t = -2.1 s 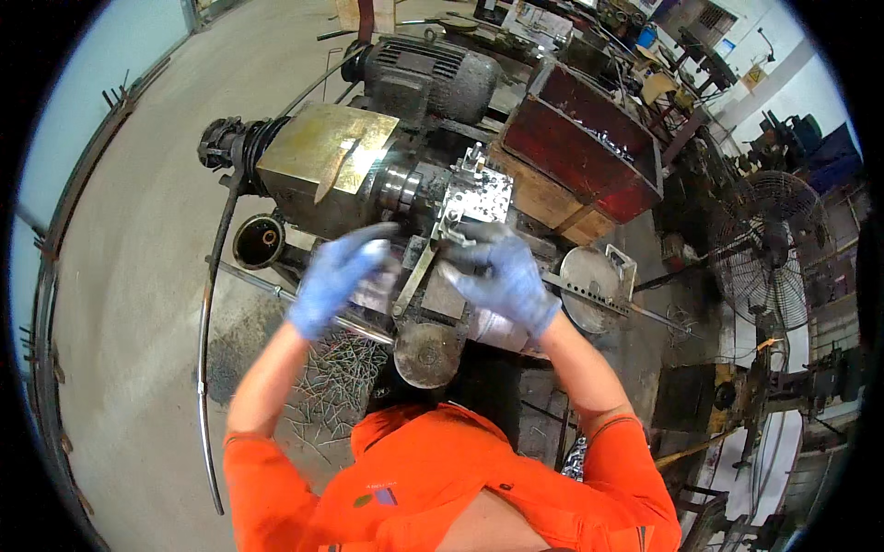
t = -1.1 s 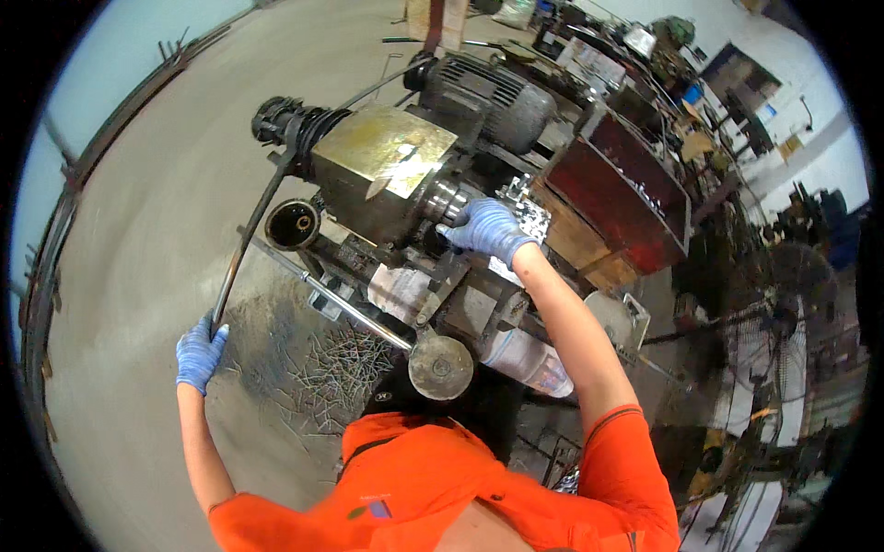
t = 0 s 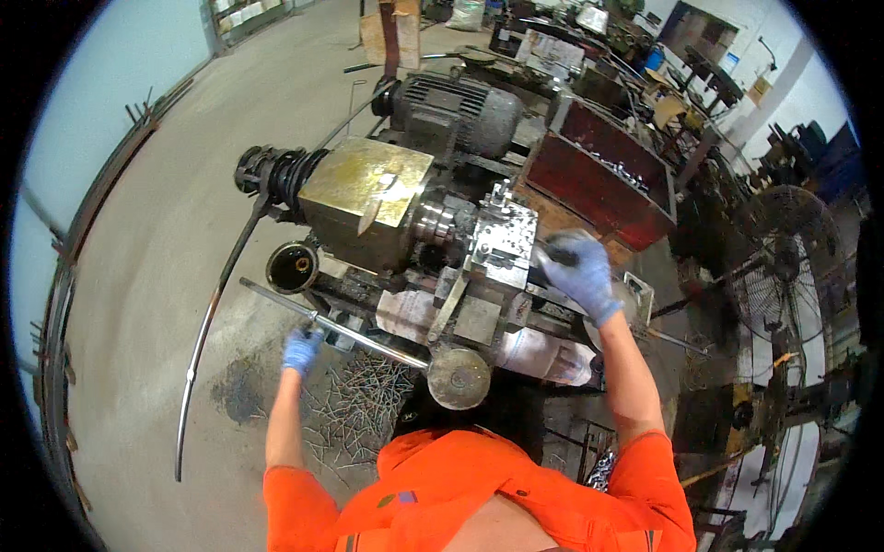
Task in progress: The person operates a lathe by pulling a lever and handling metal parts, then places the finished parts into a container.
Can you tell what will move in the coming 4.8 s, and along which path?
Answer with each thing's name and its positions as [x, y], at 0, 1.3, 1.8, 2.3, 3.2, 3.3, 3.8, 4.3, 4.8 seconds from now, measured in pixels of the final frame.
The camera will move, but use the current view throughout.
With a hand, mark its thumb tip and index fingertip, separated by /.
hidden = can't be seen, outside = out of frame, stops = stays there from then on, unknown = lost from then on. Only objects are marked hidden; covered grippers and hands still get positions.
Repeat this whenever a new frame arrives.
steel feed lever on a large disc: [670, 339] [652, 406] [646, 414] stops
left hand: [318, 329]/[314, 328] [279, 278]/[285, 283] stops
right hand: [543, 255]/[550, 251] [663, 449]/[669, 454] [653, 473]/[661, 477] [652, 476]/[659, 478] [649, 478]/[656, 481] [649, 479]/[656, 482] [644, 479]/[654, 483] stops

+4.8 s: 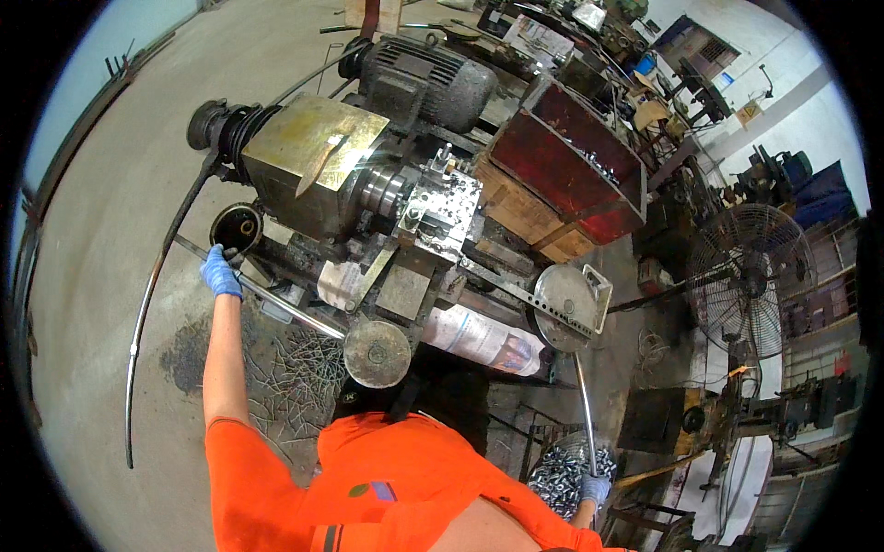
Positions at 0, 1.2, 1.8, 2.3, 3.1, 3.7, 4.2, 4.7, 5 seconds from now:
steel feed lever on a large disc: [587, 411] [584, 414] [583, 414] [584, 416] [600, 403] [627, 330] [633, 335] stops
shiny lathe tool block on slide: [441, 206] [442, 206] [442, 206] [445, 208] [464, 207] [450, 207] stops
left hand: [217, 244]/[223, 245] [218, 242]/[223, 243] [218, 242]/[223, 244] [218, 243]/[224, 244] [215, 248]/[221, 250] [206, 258]/[219, 265] [276, 294]/[268, 295] [280, 306]/[274, 304] [280, 308]/[271, 305]
right hand: [585, 474]/[601, 479] [579, 480]/[593, 485] [578, 481]/[589, 487] [578, 481]/[588, 488] [595, 408]/[604, 410] [596, 339]/[618, 330] [553, 345]/[559, 341] [449, 285]/[455, 280] [407, 272]/[415, 269]

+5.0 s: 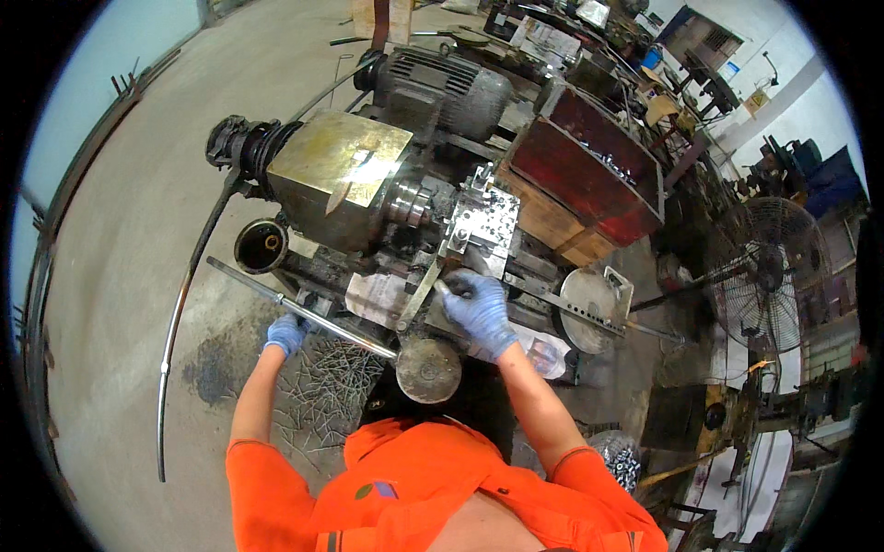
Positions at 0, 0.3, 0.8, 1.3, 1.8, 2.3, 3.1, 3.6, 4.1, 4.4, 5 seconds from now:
long bent steel clamping lever: [185, 283] [185, 283] [185, 283] [192, 278] [221, 278] [220, 276] [222, 290] stops
wooden-handled paintbrush: [348, 178] [348, 178] [348, 178] [348, 178] [348, 178] [348, 178] [414, 225] [407, 220] [349, 166] stops
small shiny metal fitting: [432, 215] [432, 215] [432, 215] [444, 214] [428, 213] [475, 202] hidden hidden hidden hidden hidden
left hand: [308, 324]/[299, 320] [301, 332]/[293, 326] [277, 333]/[269, 327] [189, 287]/[186, 278] [224, 337]/[212, 349] [229, 310]/[211, 294] [402, 245]/[403, 225] [395, 243]/[394, 223] [280, 199]/[271, 184] [353, 302]/[343, 298] [353, 298]/[346, 298]
right hand: [443, 287]/[450, 283] [450, 291]/[457, 283] [379, 285]/[401, 269] [420, 235]/[445, 223] [406, 231]/[432, 221] [473, 199]/[490, 201] [564, 338]/[571, 327] [575, 351]/[581, 343] [643, 413]/[641, 421] [614, 452]/[615, 462] [591, 439]/[594, 446]

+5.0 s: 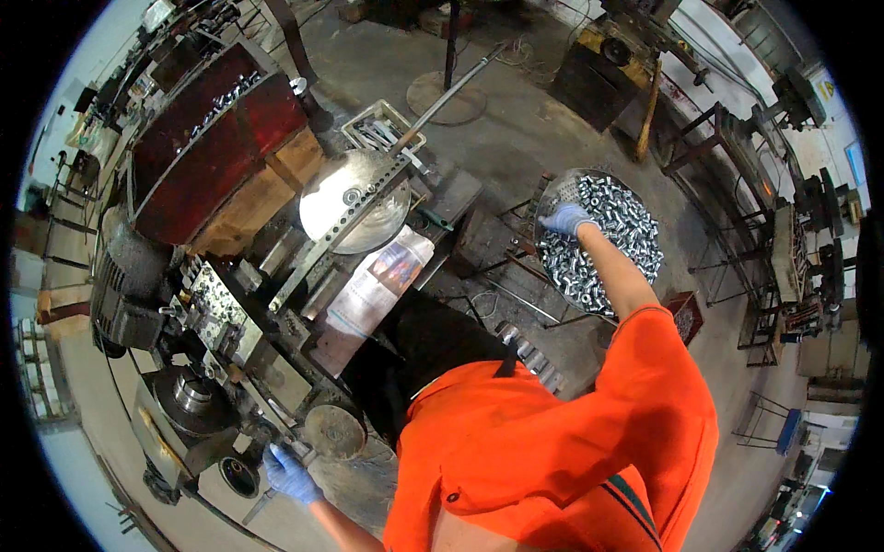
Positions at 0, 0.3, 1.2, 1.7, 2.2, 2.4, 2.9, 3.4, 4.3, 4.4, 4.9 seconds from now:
long bent steel clamping lever: [251, 535] [251, 535] [251, 535] [251, 535] [260, 532] [265, 532] [265, 534] [276, 542] outside outside outside
small shiny metal fitting: hidden hidden [557, 205] [368, 239] [205, 373] [205, 369] [205, 368] [202, 374] [200, 379] stops
left hand: [274, 446]/[277, 444] [273, 448]/[275, 446] [276, 443]/[274, 441] [265, 449]/[257, 441] outside [305, 548]/[303, 549] [307, 545]/[303, 549] outside outside [279, 545]/[275, 546] [300, 456]/[298, 459]
right hand: [541, 220]/[554, 216] [544, 209]/[555, 206] [544, 209]/[558, 208] [387, 272]/[376, 254] [227, 396]/[213, 360] [225, 391]/[211, 355] [225, 391]/[217, 361] [223, 400]/[217, 364] [212, 396]/[213, 370] [204, 384]/[202, 363] [345, 193]/[345, 182]

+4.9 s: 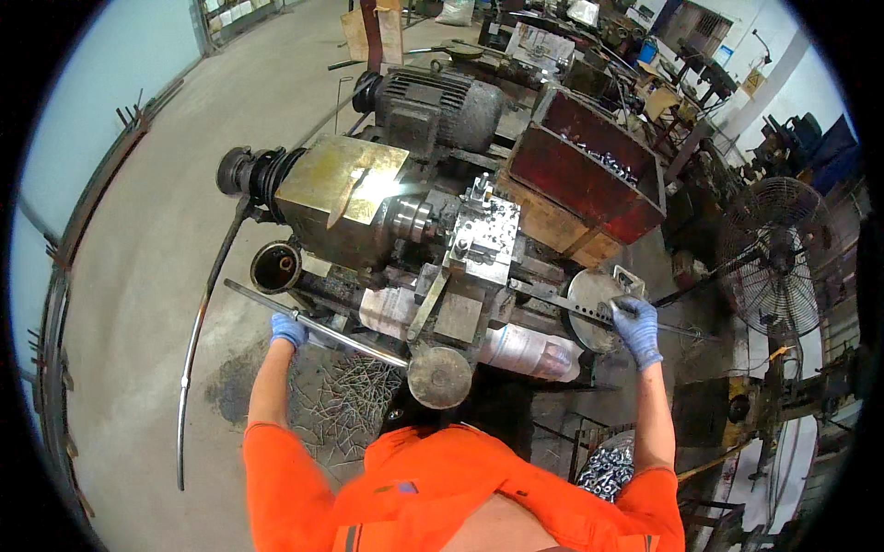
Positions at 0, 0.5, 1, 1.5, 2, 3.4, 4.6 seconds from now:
steel feed lever on a large disc: [677, 331] [667, 329] [649, 399] [641, 409] stops
left hand: [310, 324]/[304, 322] [260, 300]/[260, 299] [265, 282]/[268, 291] stops
right hand: [614, 306]/[618, 302] [659, 340]/[672, 327] [649, 409]/[658, 415] [647, 468]/[655, 470] [643, 470]/[654, 473] [640, 474]/[650, 479] [636, 478]/[648, 482]

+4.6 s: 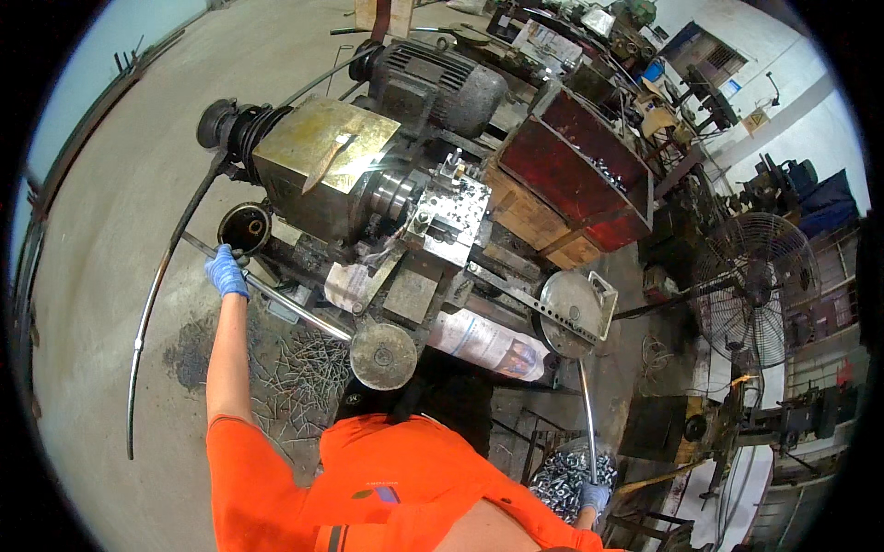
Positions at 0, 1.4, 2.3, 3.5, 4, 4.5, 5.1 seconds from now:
steel feed lever on a large disc: [590, 417] [587, 418] [586, 420] [633, 337] [629, 347] stops
small shiny metal fitting: hidden hidden hidden [401, 204] [401, 204] [401, 204] [418, 195]
left hand: [226, 244]/[228, 246] [225, 245]/[228, 246] [225, 244]/[228, 246] [209, 258]/[220, 266] [284, 293]/[274, 299] [278, 309]/[274, 306] [147, 288]/[142, 284]
right hand: [585, 483]/[597, 489] [581, 485]/[591, 492] [581, 487]/[588, 493] [602, 342]/[628, 335] [558, 403]/[565, 407] [579, 354]/[583, 357] [412, 194]/[434, 193]

